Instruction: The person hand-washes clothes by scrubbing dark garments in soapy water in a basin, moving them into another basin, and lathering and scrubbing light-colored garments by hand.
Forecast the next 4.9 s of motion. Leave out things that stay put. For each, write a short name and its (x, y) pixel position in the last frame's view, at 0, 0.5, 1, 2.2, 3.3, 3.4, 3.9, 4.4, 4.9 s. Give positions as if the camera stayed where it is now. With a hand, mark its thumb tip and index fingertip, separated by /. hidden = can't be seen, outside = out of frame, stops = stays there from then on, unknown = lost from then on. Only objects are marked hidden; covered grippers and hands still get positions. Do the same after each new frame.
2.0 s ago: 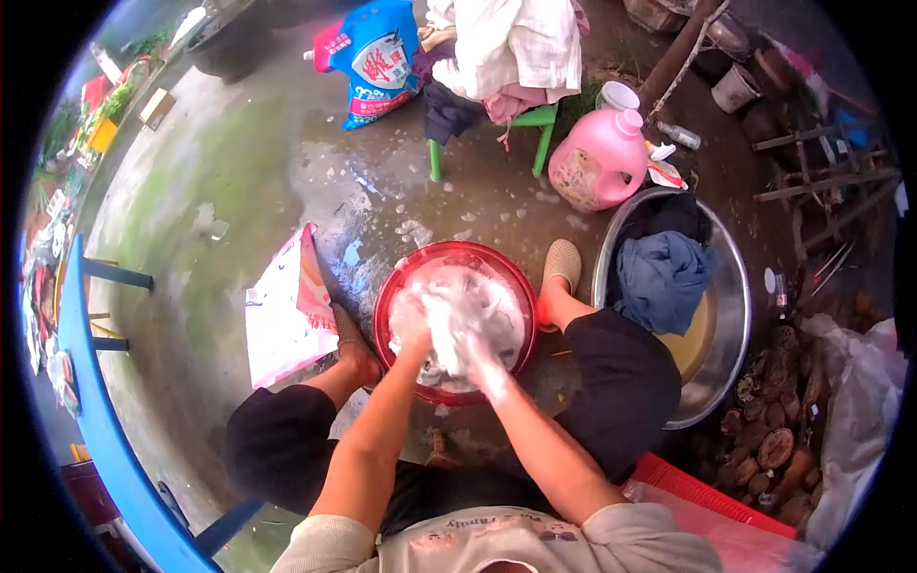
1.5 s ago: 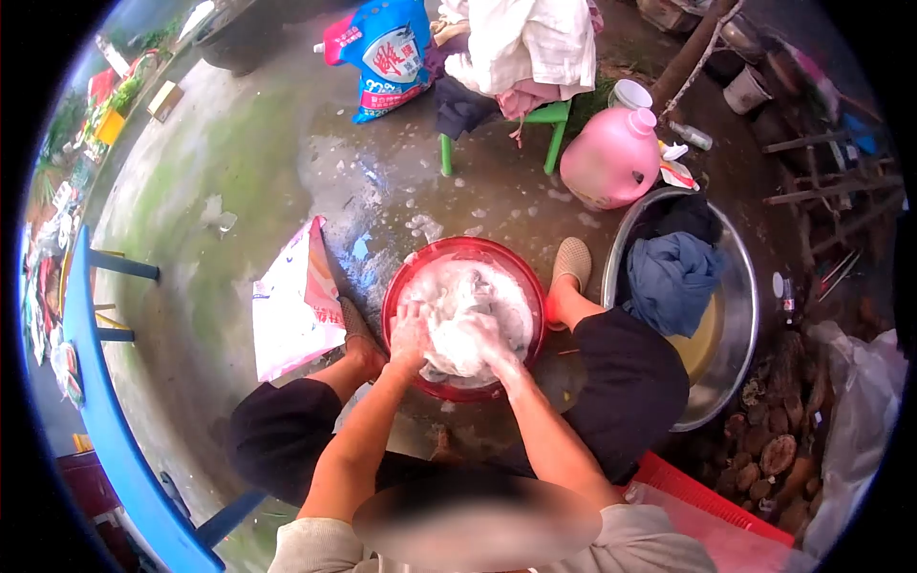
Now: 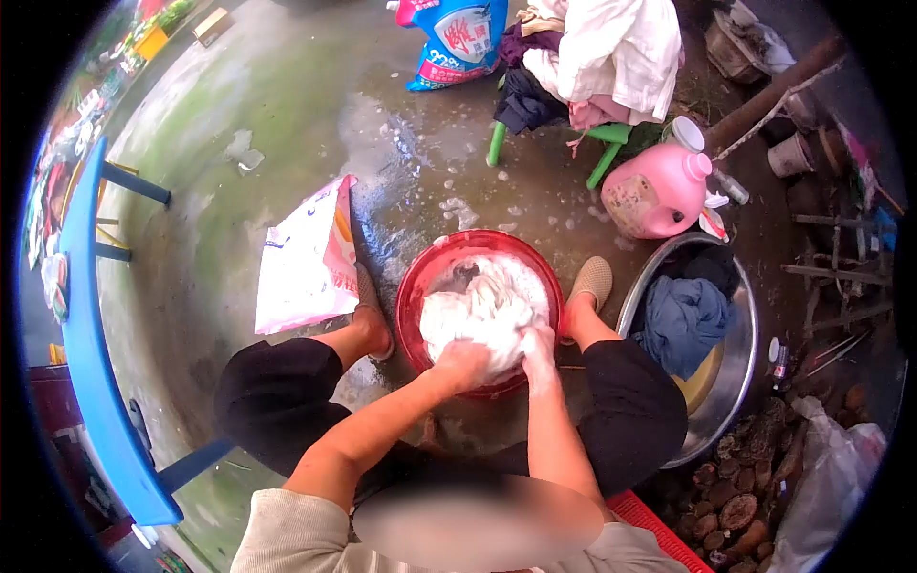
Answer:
left hand: (497, 368)/(484, 354) (461, 340)/(458, 317) (481, 279)/(473, 278) (476, 281)/(469, 285) (436, 294)/(432, 280) (422, 290)/(415, 281) (452, 376)/(452, 346) (431, 292)/(447, 283) (465, 307)/(452, 300)
right hand: (521, 321)/(521, 310) (481, 330)/(487, 306) (510, 285)/(507, 283) (501, 299)/(496, 297) (554, 288)/(564, 239) (532, 286)/(545, 253) (523, 307)/(507, 296) (548, 286)/(527, 269) (491, 313)/(476, 303)

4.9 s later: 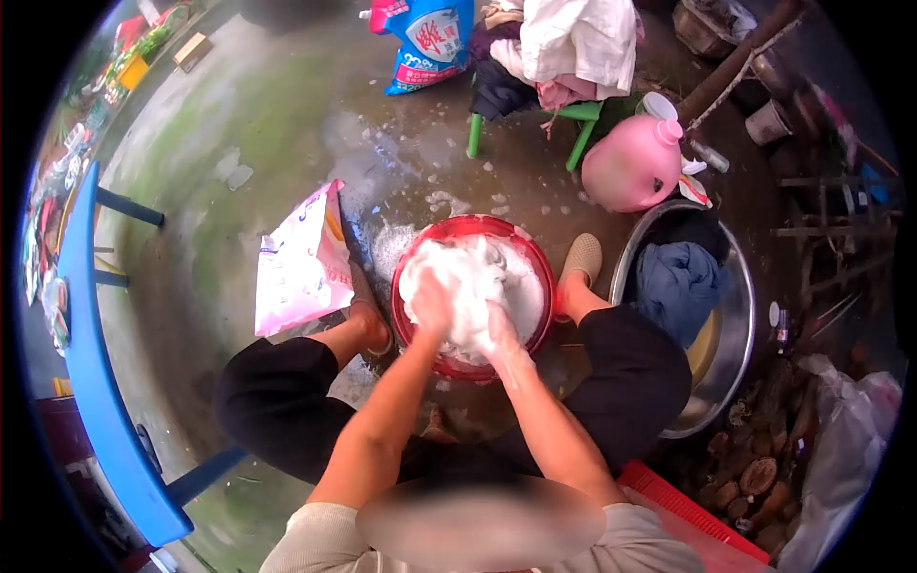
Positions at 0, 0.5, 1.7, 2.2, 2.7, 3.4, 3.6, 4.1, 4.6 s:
white garment with dark patches: (470, 294) (472, 298) (464, 281) (472, 302) (470, 325) (472, 297) (471, 303) (480, 294) (472, 287)
left hand: (457, 288)/(444, 283) (444, 316)/(429, 301) (443, 269)/(438, 263) (457, 341)/(461, 322) (452, 296)/(450, 296) (466, 316)/(449, 303) (458, 331)/(456, 318) (462, 269)/(455, 273) (466, 314)/(460, 296)
right hand: (483, 291)/(468, 284) (474, 308)/(476, 295) (465, 277)/(465, 271) (483, 313)/(502, 280) (490, 302)/(492, 302) (479, 327)/(492, 294) (482, 331)/(489, 304) (504, 293)/(505, 284) (482, 323)/(495, 281)

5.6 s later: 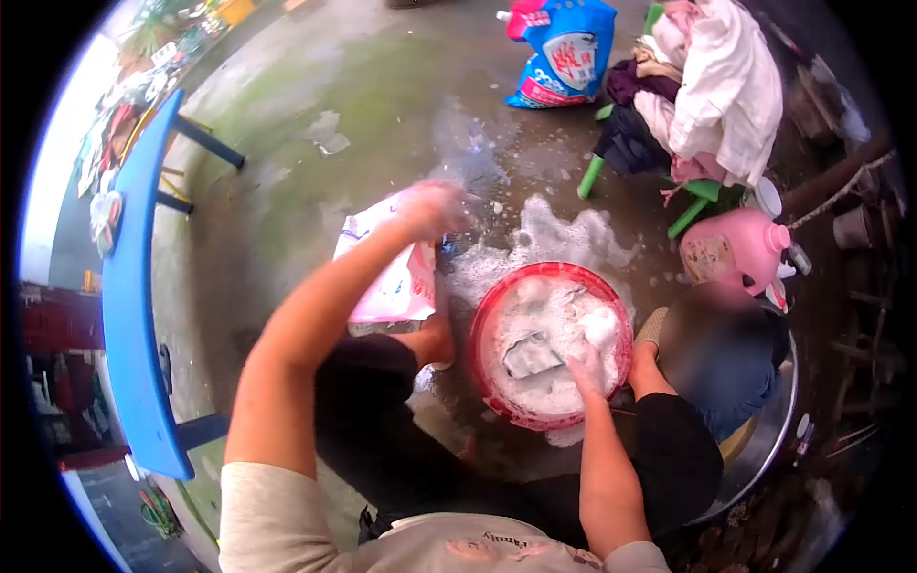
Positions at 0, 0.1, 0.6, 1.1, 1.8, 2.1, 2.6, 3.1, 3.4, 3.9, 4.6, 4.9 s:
white garment with dark patches: (547, 347) (548, 344) (558, 339) (557, 339) (547, 343) (549, 344) (558, 343) (551, 342) (546, 340) (555, 342) (582, 373) (571, 364)
pink and white detergent bag: (390, 272) (390, 272) (388, 258) (256, 260) (243, 361) (230, 352) stops
left hand: (465, 222)/(468, 202) (367, 209)/(356, 186) (376, 290)/(386, 298) (187, 302)/(189, 297) (187, 349)/(201, 337) (382, 234)/(401, 232) (561, 324)/(539, 308) (529, 350)/(530, 316) (518, 358)/(520, 342) (545, 306)/(541, 308) (581, 342)/(582, 301) (575, 404)/(577, 380)
right hand: (567, 359)/(585, 340) (571, 359)/(587, 342) (573, 362)/(585, 352) (576, 370)/(584, 356) (585, 350)/(610, 336) (600, 343)/(595, 342) (597, 329)/(583, 325) (536, 361)/(556, 341) (548, 358)/(560, 351) (599, 343)/(601, 327) (607, 353)/(621, 312) (581, 369)/(545, 360)

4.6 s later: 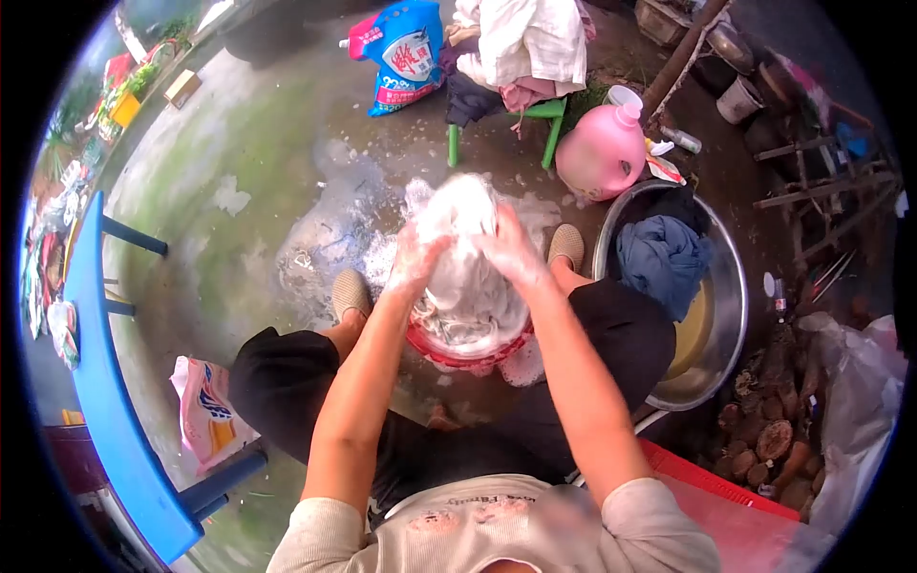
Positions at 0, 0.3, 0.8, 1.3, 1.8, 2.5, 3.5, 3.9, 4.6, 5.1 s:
white garment with dark patches: (464, 265) (471, 280) (480, 275) (481, 279) (464, 292) (469, 278) (467, 290) (462, 280) (439, 286) (433, 293)
left hand: (450, 238)/(442, 212) (487, 309)/(480, 289) (476, 298)/(466, 285) (479, 300)/(463, 275) (458, 285)/(447, 277) (507, 326)/(491, 308) (422, 265)/(443, 273) (487, 289)/(479, 293) (373, 265)/(384, 265) (363, 276)/(355, 278)
right hand: (468, 232)/(472, 203) (484, 283)/(453, 291) (494, 279)/(475, 276) (484, 278)/(466, 277) (466, 263)/(442, 262) (481, 273)/(456, 276) (516, 258)/(495, 253) (496, 280)/(471, 280) (478, 290)/(503, 258) (479, 279)/(483, 279)

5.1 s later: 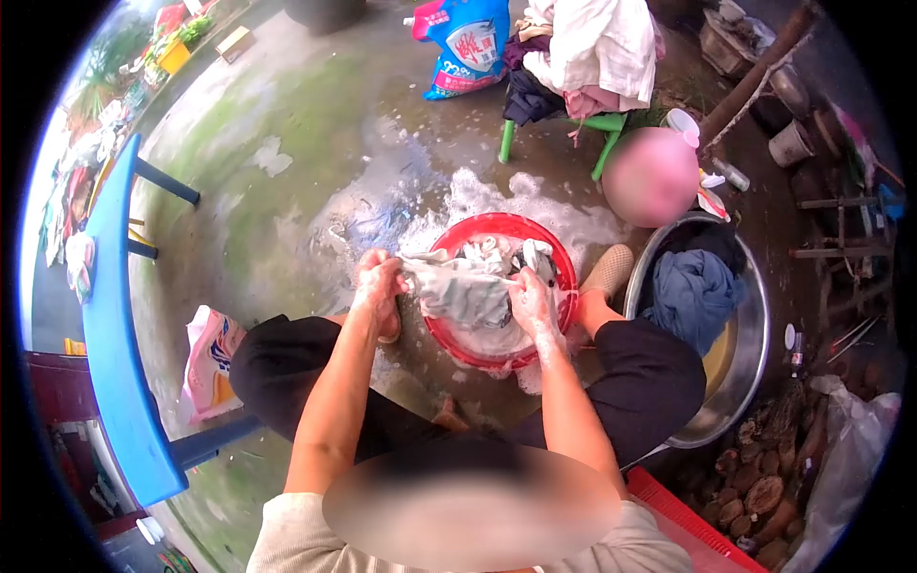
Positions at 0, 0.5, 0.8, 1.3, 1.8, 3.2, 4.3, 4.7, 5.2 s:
white garment with dark patches: (467, 289) (496, 291) (489, 282) (490, 292) (487, 287) (497, 289) (505, 292) (494, 285) (489, 277)
left hand: (399, 261)/(390, 261) (463, 301)/(467, 267) (425, 241)/(444, 240) (495, 286)/(495, 259) (475, 272)/(466, 242) (539, 323)/(529, 301) (542, 321)/(525, 315) (493, 282)/(491, 273) (475, 256)/(470, 247)
right hand: (516, 283)/(519, 283) (550, 249)/(538, 250) (571, 253)/(556, 247) (517, 299)/(497, 292) (480, 318)/(504, 279) (515, 293)/(507, 286) (531, 287)/(519, 279) (509, 288)/(497, 282) (509, 282)/(491, 287)

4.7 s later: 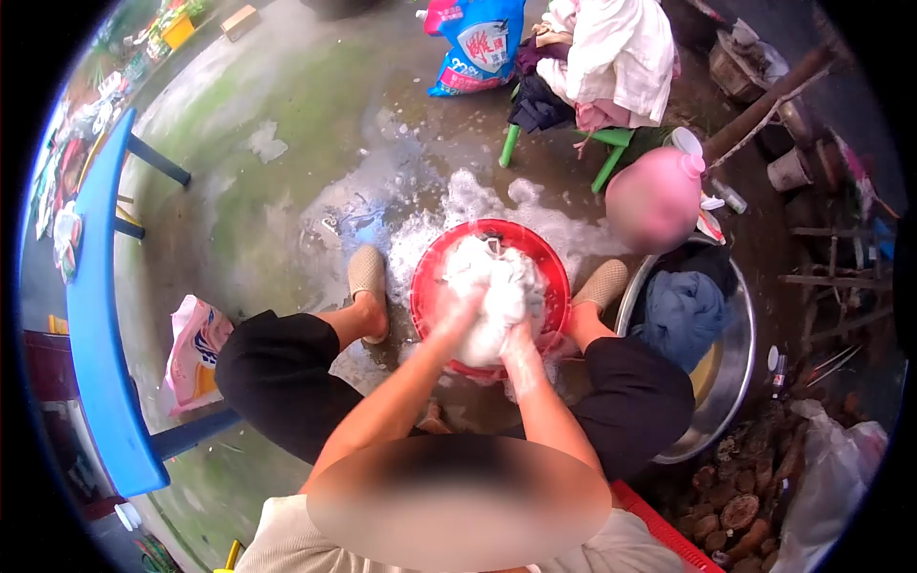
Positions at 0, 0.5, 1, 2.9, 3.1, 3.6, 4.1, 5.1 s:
white garment with dark patches: (490, 295) (486, 288) (498, 285) (493, 282) (497, 289) (490, 287) (492, 295) (489, 275)
left hand: (490, 293)/(487, 283) (474, 266)/(469, 255) (490, 264)/(482, 256) (540, 307)/(538, 292) (524, 315)/(504, 307) (467, 258)/(471, 261) (500, 320)/(491, 305) (502, 286)/(496, 275)
right hand: (505, 298)/(492, 291) (507, 294)/(486, 297) (483, 299)/(469, 288) (528, 288)/(520, 272) (526, 292)/(513, 278) (544, 272)/(516, 268) (529, 288)/(522, 270) (511, 280)/(518, 252)

